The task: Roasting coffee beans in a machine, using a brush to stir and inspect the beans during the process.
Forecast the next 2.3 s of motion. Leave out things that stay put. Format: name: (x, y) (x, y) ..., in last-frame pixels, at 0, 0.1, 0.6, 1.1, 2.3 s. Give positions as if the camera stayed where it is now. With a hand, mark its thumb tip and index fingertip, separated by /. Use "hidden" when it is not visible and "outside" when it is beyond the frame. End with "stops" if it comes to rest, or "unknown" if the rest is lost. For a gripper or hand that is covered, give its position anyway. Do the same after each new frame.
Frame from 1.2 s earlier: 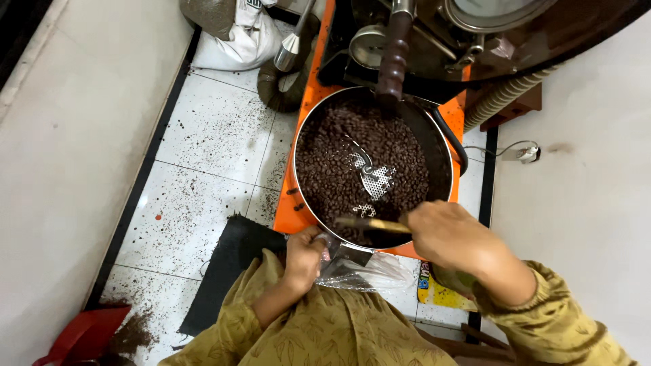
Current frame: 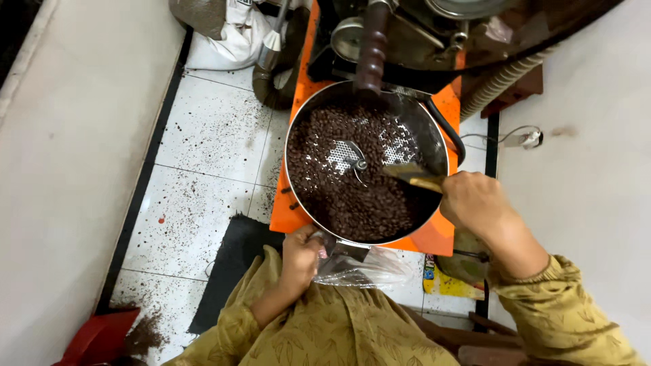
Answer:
wooden-handled brush: (417, 178) (414, 190) (389, 210) (393, 197) (411, 146)
right hand: (459, 193)/(462, 200) (457, 207)/(462, 217) (433, 216)/(431, 226) (443, 209)/(444, 224) (441, 159)/(444, 164)

